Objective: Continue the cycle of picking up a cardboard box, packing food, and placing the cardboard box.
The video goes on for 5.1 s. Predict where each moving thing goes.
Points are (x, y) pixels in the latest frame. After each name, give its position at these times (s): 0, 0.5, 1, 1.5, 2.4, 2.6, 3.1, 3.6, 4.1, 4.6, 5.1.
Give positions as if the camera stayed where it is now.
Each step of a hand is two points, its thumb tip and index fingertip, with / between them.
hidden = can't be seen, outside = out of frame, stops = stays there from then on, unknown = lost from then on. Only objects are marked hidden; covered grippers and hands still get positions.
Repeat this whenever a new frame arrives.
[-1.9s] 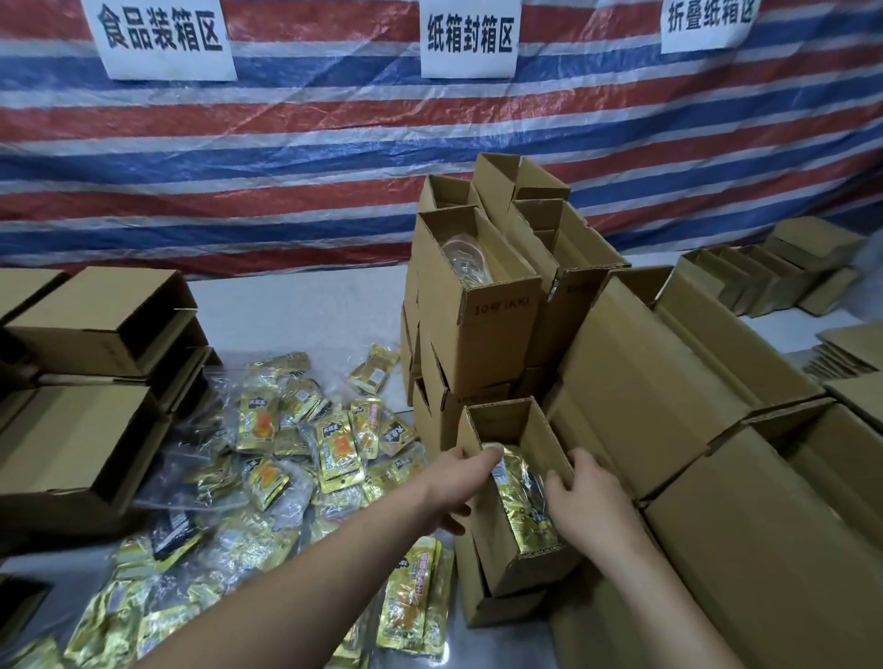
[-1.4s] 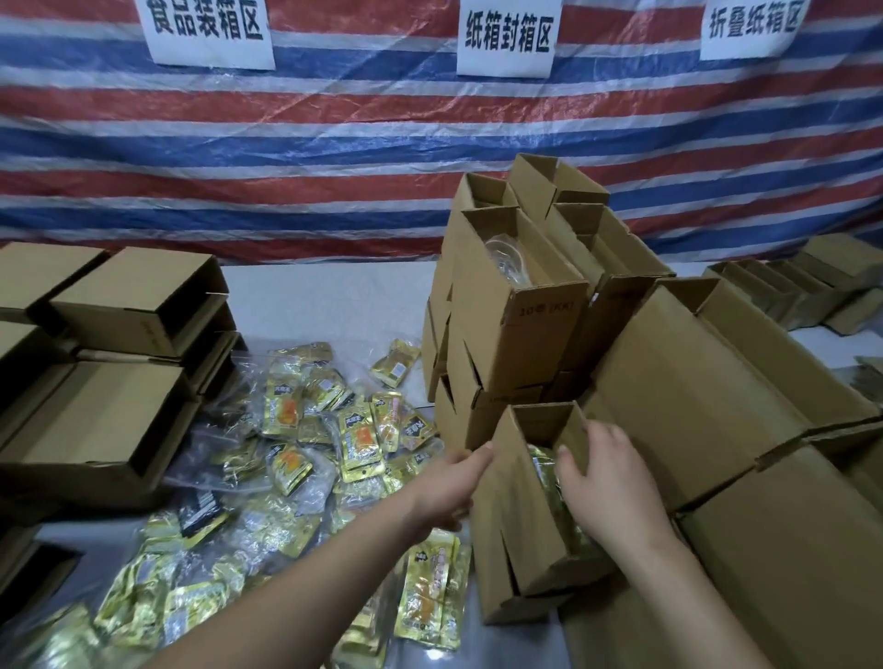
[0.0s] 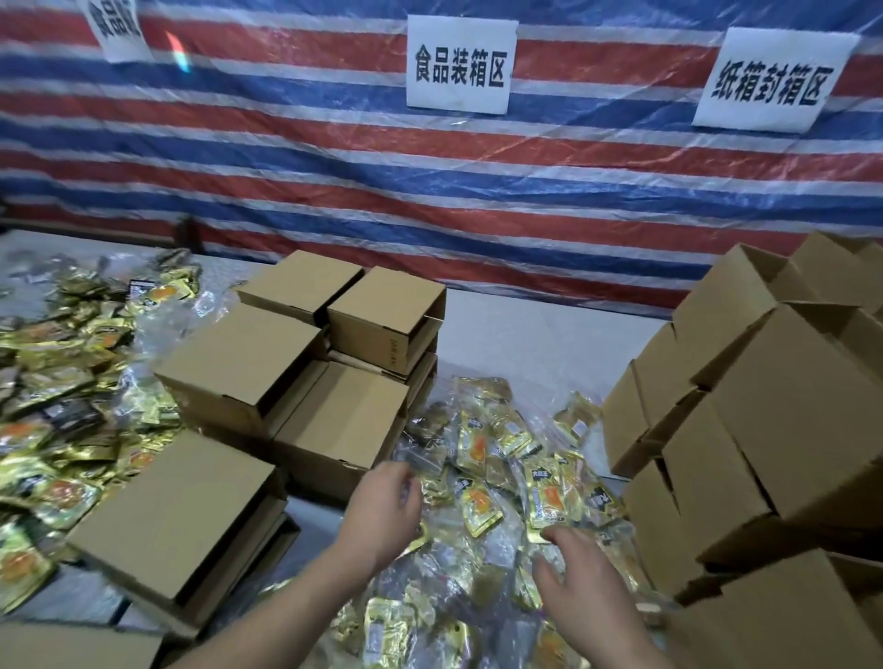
small open cardboard box: (241, 366) (241, 366) (215, 370) (260, 381) outside outside outside outside outside outside outside
clear bag of gold snack packets: hidden hidden hidden hidden hidden hidden hidden hidden hidden outside (489, 610)
left hand: (416, 474)/(415, 489) (396, 504)/(393, 501) (301, 388)/(278, 337) (216, 379)/(240, 355) (547, 594)/(535, 603) outside outside outside (474, 664)/(488, 636) outside/(472, 640) (479, 637)/(470, 586)
right hand: (533, 544)/(535, 520) (478, 555)/(485, 527) (420, 516)/(428, 483) (380, 421)/(386, 387) (614, 630)/(611, 629) outside outside outside outside outside outside/(566, 638)

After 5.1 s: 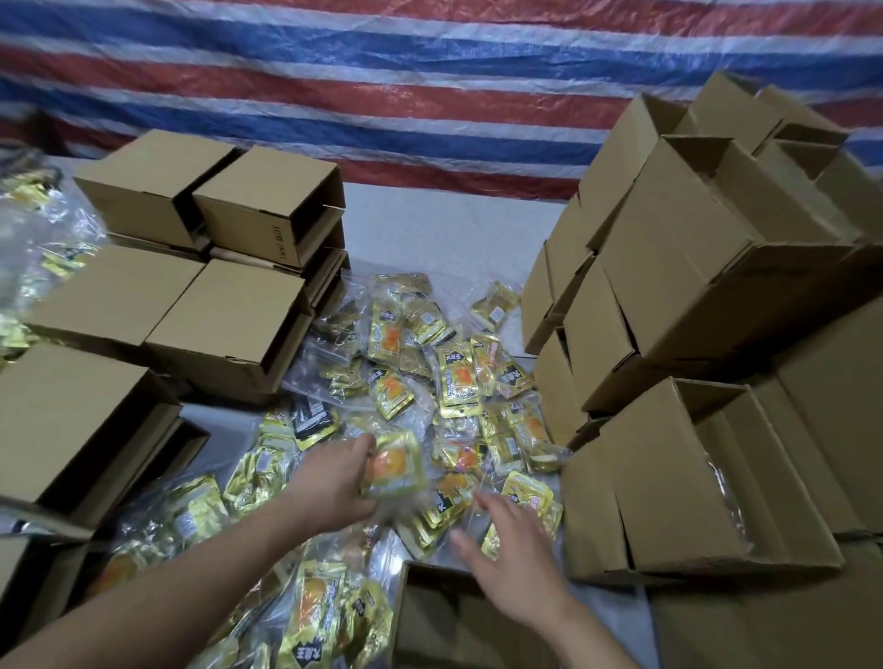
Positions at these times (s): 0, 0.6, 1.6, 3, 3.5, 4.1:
clear bag of gold snack packets: (392, 472) (501, 407) (452, 620) (457, 612) stops
clear bag of gold snack packets: (334, 617) (334, 617) (334, 617) (334, 617) (314, 646) (285, 632)
left hand: (385, 495)/(378, 455) (537, 413)/(516, 388) (431, 555)/(427, 558) (368, 534)/(361, 509) (348, 624)/(326, 537) (358, 546)/(331, 516)
right hand: (448, 525)/(464, 485) (564, 390)/(492, 380) (450, 641)/(447, 603) (466, 532)/(458, 524) (469, 516)/(461, 514) (470, 520)/(461, 517)

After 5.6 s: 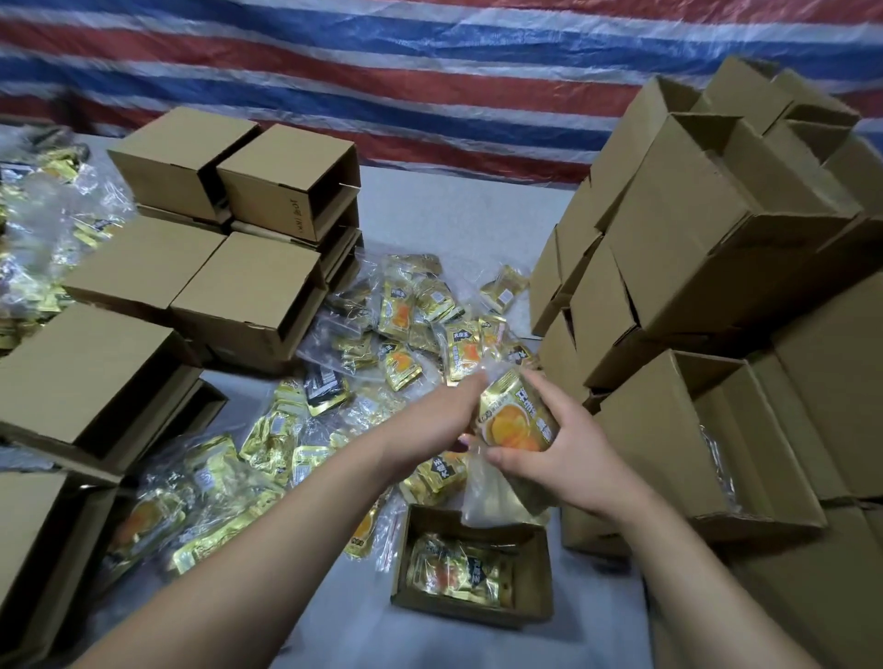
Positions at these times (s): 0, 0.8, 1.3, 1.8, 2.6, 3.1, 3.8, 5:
small open cardboard box: (472, 566) (469, 574) (471, 570) (470, 572) (474, 555) (658, 407) outside (702, 371)
clear bag of gold snack packets: (510, 430) (436, 572) (443, 572) (436, 575) (479, 574) (692, 421) outside hidden
left hand: (484, 364)/(501, 417) (421, 512)/(422, 523) (420, 510)/(422, 519) (419, 515)/(422, 523) (416, 472)/(432, 466) (564, 296)/(566, 311) (787, 251)/(770, 286) (763, 265)/(727, 245)
right hand: (482, 459)/(502, 366) (460, 588)/(440, 559) (468, 571)/(457, 563) (449, 571)/(458, 588) (512, 518)/(519, 531) (698, 381)/(694, 413) outside outside

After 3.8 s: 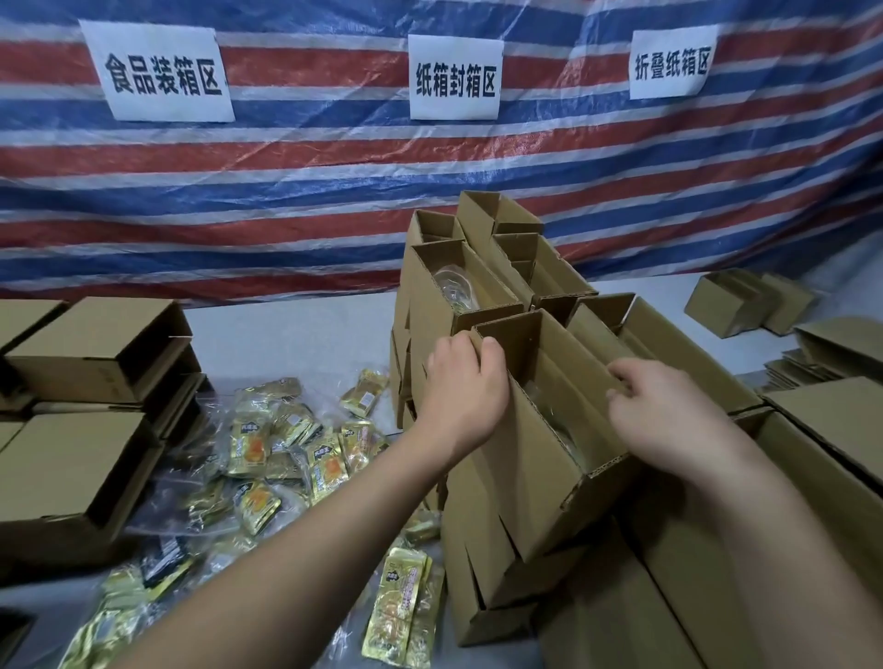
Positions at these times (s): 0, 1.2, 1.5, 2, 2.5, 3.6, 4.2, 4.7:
small open cardboard box: (552, 428) (419, 456) stops
small open cardboard box: (103, 348) (103, 348) (103, 348) (103, 348) (103, 348) (106, 300) outside outside
left hand: (484, 335)/(490, 360) (467, 351)/(457, 336) (349, 413)/(354, 401) outside outside (47, 270)/(78, 261) (258, 618)/(268, 622) (240, 639)/outside
right hand: (609, 387)/(601, 355) (582, 343)/(585, 320) (419, 350)/(411, 360) (151, 469)/(140, 472) (53, 492)/(62, 469) (149, 255)/(152, 200) (324, 623)/(342, 620) outside

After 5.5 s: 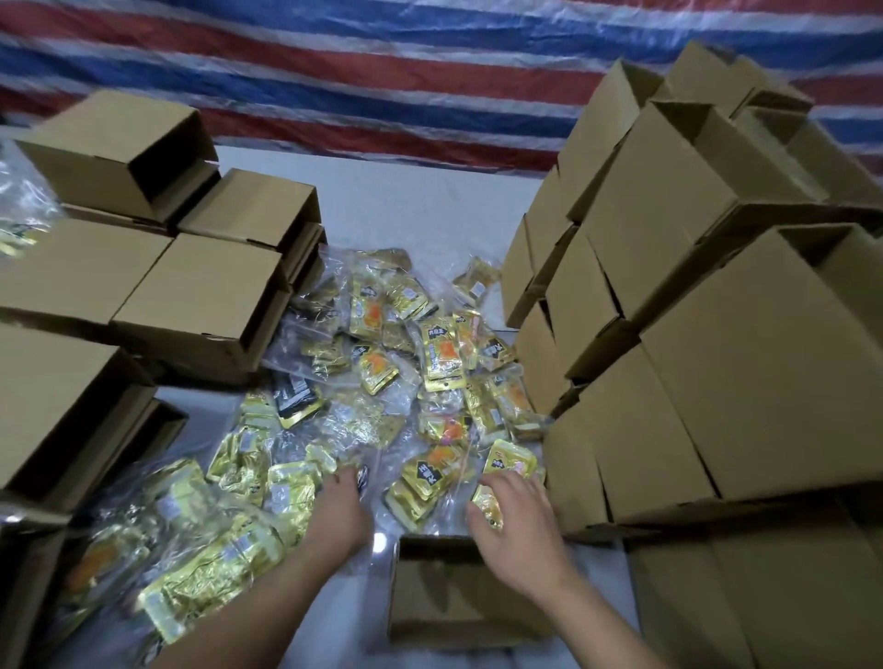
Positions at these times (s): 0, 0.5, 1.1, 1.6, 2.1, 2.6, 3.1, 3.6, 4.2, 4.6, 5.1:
small open cardboard box: (466, 593) (466, 593) (466, 593) (466, 593) (473, 583) (450, 573) (430, 563) (414, 573) stops
clear bag of gold snack packets: (320, 490) (378, 395) (495, 413) (547, 494) (441, 588) (427, 573) (395, 572) (395, 581) stops
clear bag of gold snack packets: (210, 577) (210, 577) (210, 577) (210, 577) (210, 577) (210, 577) (210, 577) (210, 577) (197, 571) (248, 458) (402, 391)
left hand: (359, 506)/(352, 474) (394, 429)/(403, 390) (470, 343)/(421, 284) (481, 476)/(462, 435) (417, 529)/(410, 547) (399, 519)/(394, 535) (379, 511)/(378, 525) (270, 540)/(248, 491) (264, 564)/(247, 496) (301, 443)/(266, 381) (455, 330)/(441, 361)
right hand: (467, 502)/(470, 480) (403, 385)/(404, 387) (490, 372)/(441, 360) (537, 483)/(494, 453) (446, 606)/(417, 563) (415, 586)/(426, 616) (400, 548)/(405, 567) (412, 517)/(399, 530) (438, 469)/(421, 481) (320, 450)/(346, 384) (391, 407)/(397, 322)

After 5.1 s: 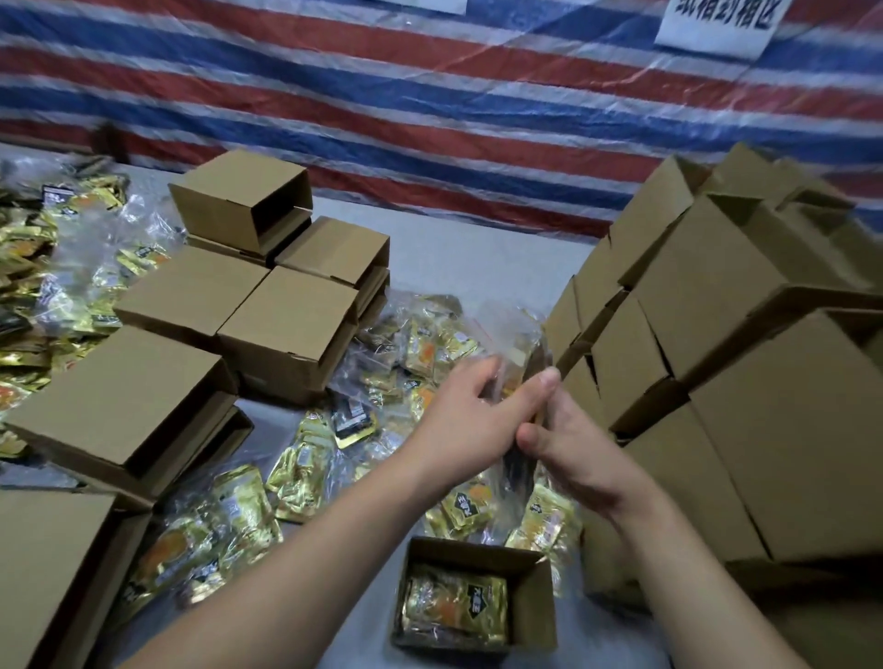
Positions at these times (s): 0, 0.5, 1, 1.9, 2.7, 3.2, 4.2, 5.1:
small open cardboard box: (475, 596) (475, 596) (482, 597) (470, 599) (477, 608) (470, 608) (524, 642) outside
clear bag of gold snack packets: (521, 414) (523, 512) (443, 596) (443, 605) (468, 614) (461, 614) (515, 648) outside
left hand: (555, 373)/(530, 400) (466, 517)/(459, 478) (428, 545)/(435, 558) (423, 541)/(429, 547) (424, 546)/(426, 560) (426, 538)/(428, 545) (482, 628)/(466, 589) outside/(653, 644)
right hand: (502, 429)/(490, 364) (516, 564)/(499, 492) (457, 632)/(449, 579) (456, 587)/(462, 613) (496, 566)/(488, 547) (499, 564)/(488, 557) (542, 607)/(546, 631) outside/(743, 659)

